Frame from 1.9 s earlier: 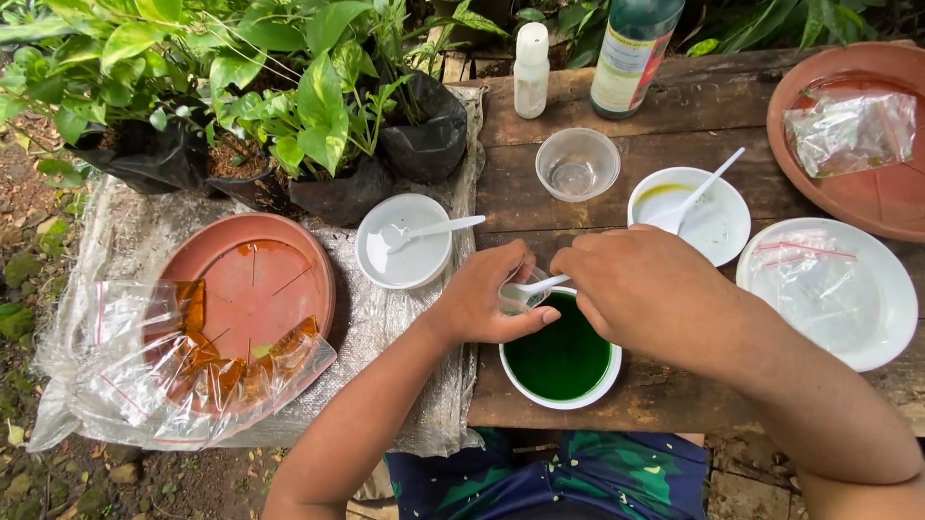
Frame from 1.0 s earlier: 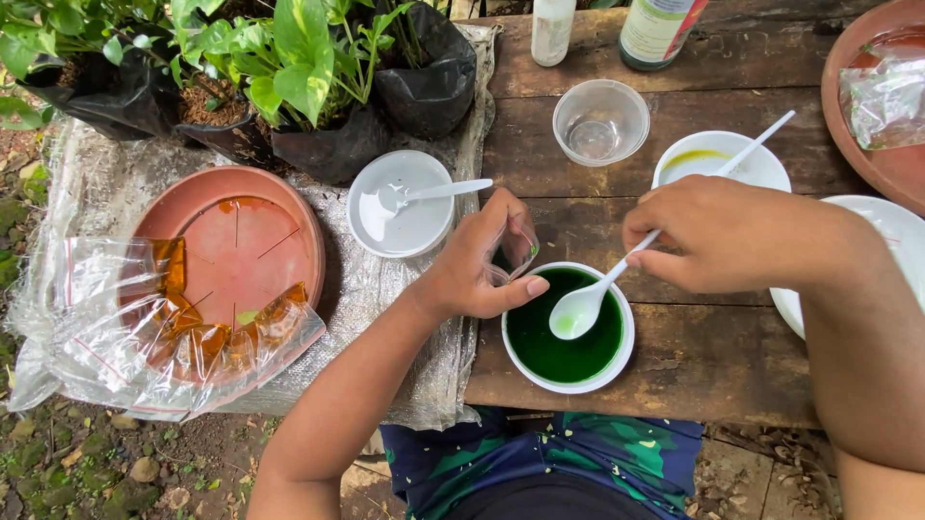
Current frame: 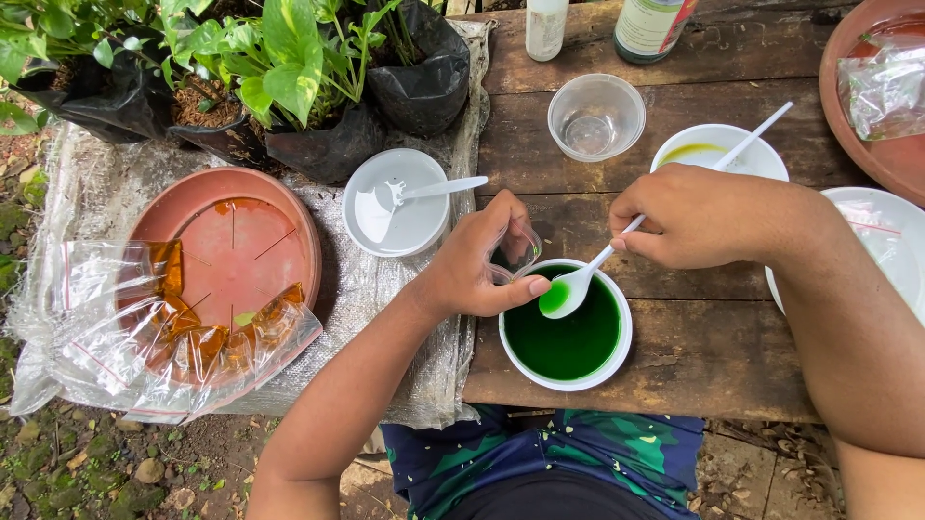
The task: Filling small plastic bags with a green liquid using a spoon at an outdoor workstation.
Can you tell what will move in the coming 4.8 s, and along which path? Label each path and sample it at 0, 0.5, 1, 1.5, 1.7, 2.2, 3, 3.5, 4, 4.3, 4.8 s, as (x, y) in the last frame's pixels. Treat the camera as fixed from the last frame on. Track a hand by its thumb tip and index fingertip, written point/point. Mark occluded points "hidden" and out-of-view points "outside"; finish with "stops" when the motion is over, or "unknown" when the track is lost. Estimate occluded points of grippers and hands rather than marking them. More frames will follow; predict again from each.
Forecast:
white plastic spoon: (588, 272) (623, 253) (613, 220) (567, 229) (562, 238) (574, 223) (600, 274) (591, 269) (586, 268) (589, 267) (613, 255)
right hand: (621, 242)/(637, 254) (668, 221)/(688, 240) (687, 196)/(685, 195) (624, 225)/(625, 209) (621, 236)/(617, 215) (634, 221)/(637, 203) (635, 248)/(658, 259) (631, 243)/(643, 251) (624, 243)/(639, 250) (621, 245)/(646, 247) (655, 227)/(682, 242)

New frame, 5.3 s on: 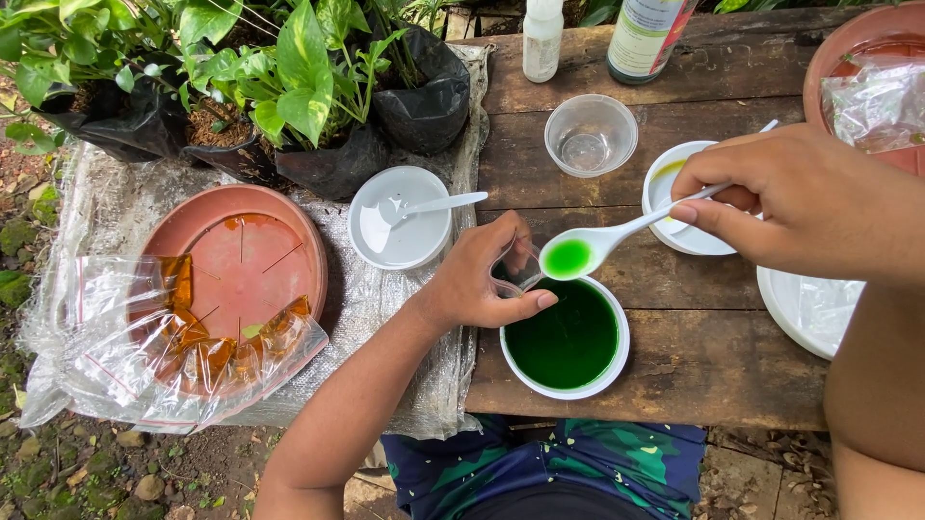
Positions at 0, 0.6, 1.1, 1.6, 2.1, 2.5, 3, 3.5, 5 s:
white plastic spoon: (614, 234) (574, 230) (564, 234) (559, 246) (632, 216) (601, 282) (589, 282) (583, 280) (590, 233)
right hand: (679, 213)/(690, 222) (633, 216)/(641, 221) (624, 225)/(629, 222) (617, 240)/(607, 219) (698, 193)/(706, 200) (643, 255)/(646, 259) (615, 260)/(637, 265) (612, 258)/(636, 260) (653, 209)/(661, 221)

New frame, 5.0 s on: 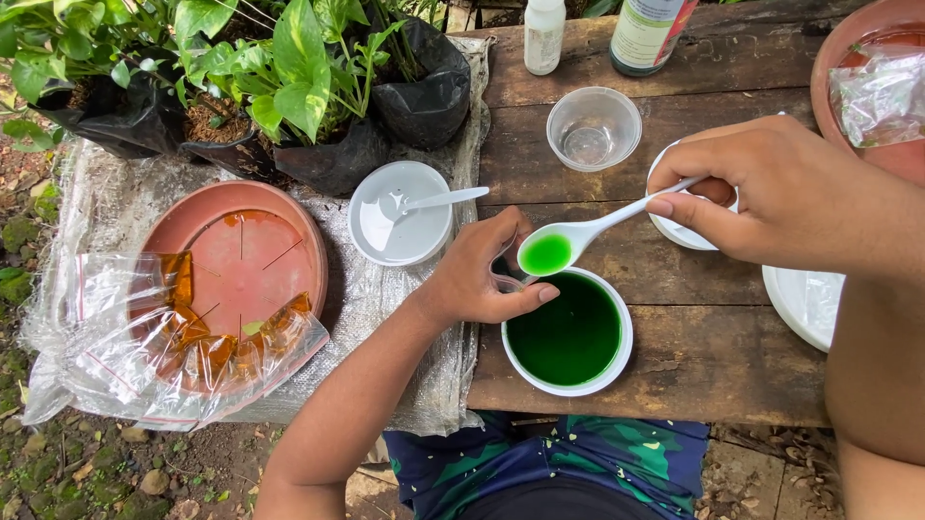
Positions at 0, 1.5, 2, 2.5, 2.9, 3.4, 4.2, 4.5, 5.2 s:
white plastic spoon: (593, 228) (562, 240) (593, 296) (575, 345) stops
small clear zip bag: (513, 267) (517, 267) (501, 240) (582, 258) (642, 249) (653, 253) (656, 245) (644, 257) (494, 287)
left hand: (553, 288)/(521, 254) (552, 287)/(520, 253) (548, 268)/(498, 218) (589, 230)/(546, 212) (594, 302)/(540, 209) (436, 211)/(397, 142) unknown
right hand: (657, 204)/(665, 215) (627, 230)/(629, 219) (614, 274)/(621, 263) (578, 267)/(594, 256) (668, 227)/(685, 258) (690, 221)/(699, 260) (695, 219)/(708, 257) (673, 237)/(684, 270) (507, 294)/(514, 317)

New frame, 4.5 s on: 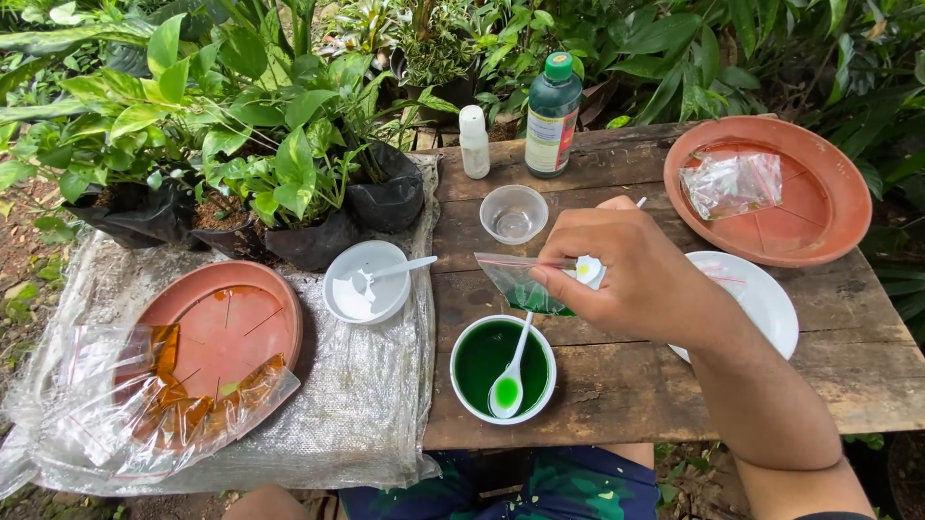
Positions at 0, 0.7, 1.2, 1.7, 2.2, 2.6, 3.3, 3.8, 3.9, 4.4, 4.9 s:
small clear zip bag: (523, 283) (433, 325) (419, 362) (425, 356) (428, 353) (432, 355) (426, 364) (424, 364) (425, 364) (428, 363) (438, 357)
right hand: (538, 268)/(550, 290) (441, 327)/(447, 344) (435, 347)/(439, 337) (439, 368)/(439, 378) (444, 355)/(439, 364) (441, 358)/(440, 360) (446, 348)/(462, 361) (429, 363)/(437, 376) (431, 363)/(437, 377) (452, 346)/(458, 345) (520, 342)/(524, 323)

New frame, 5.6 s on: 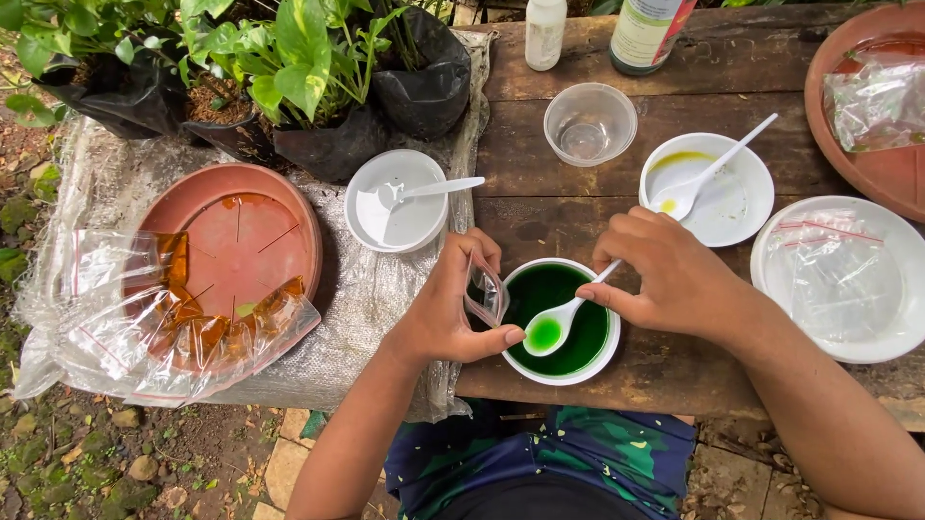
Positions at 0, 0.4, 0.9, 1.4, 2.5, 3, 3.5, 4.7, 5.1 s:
white plastic spoon: (574, 305) (613, 268) (564, 280) (543, 287) (605, 254) (574, 300) (571, 288) (563, 278) (562, 276)
small clear zip bag: (486, 293) (506, 297) (507, 299) (509, 298) (489, 281) stops
left hand: (527, 334)/(482, 274) (536, 353)/(507, 274) (549, 345)/(513, 267) (551, 337)/(513, 272) (522, 308)/(488, 259) (506, 307)/(482, 262) stops
right hand: (581, 287)/(602, 274) (630, 254)/(663, 242) (582, 285)/(631, 267) (557, 299)/(583, 280) (640, 238)/(648, 243) (593, 288)/(603, 283) (595, 278)/(604, 272) (593, 262)/(600, 260) (591, 262)/(599, 261)

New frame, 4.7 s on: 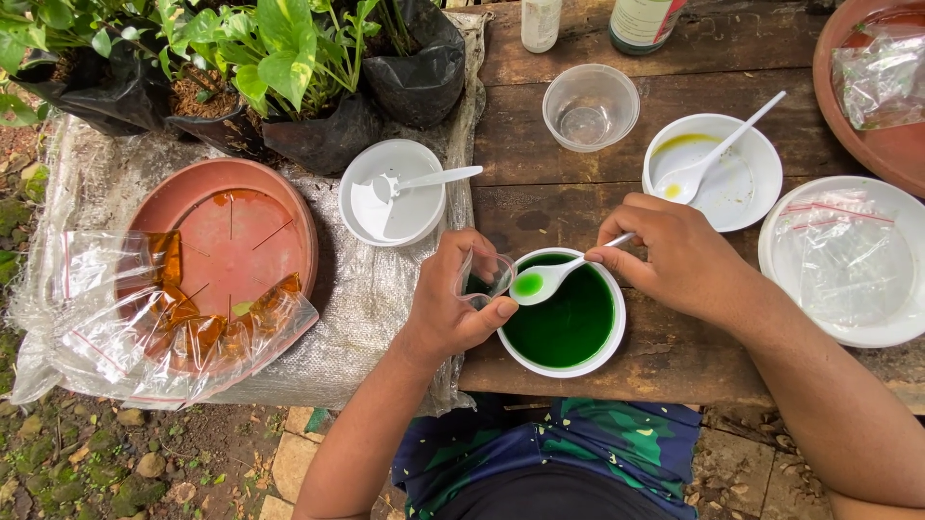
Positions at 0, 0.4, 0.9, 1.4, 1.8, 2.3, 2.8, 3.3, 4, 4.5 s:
white plastic spoon: (565, 269) (564, 267) (562, 263) (562, 264) (565, 261) (575, 248) (575, 238) (546, 264) (546, 276) (587, 255)
left hand: (515, 302)/(484, 260) (514, 301)/(482, 259) (513, 300)/(482, 258) (512, 300)/(483, 258) (514, 301)/(482, 259) (515, 303)/(485, 257) (524, 311)/(493, 257) (535, 323)/(494, 264) (528, 318)/(487, 263) (502, 294)/(475, 250)
right hand: (595, 250)/(603, 248) (593, 250)/(602, 249) (592, 246)/(601, 245) (592, 245)/(601, 244) (595, 244)/(604, 242) (605, 235)/(618, 234) (616, 243)/(623, 228) (591, 264)/(598, 248) (595, 271)/(601, 258) (621, 225)/(634, 235)

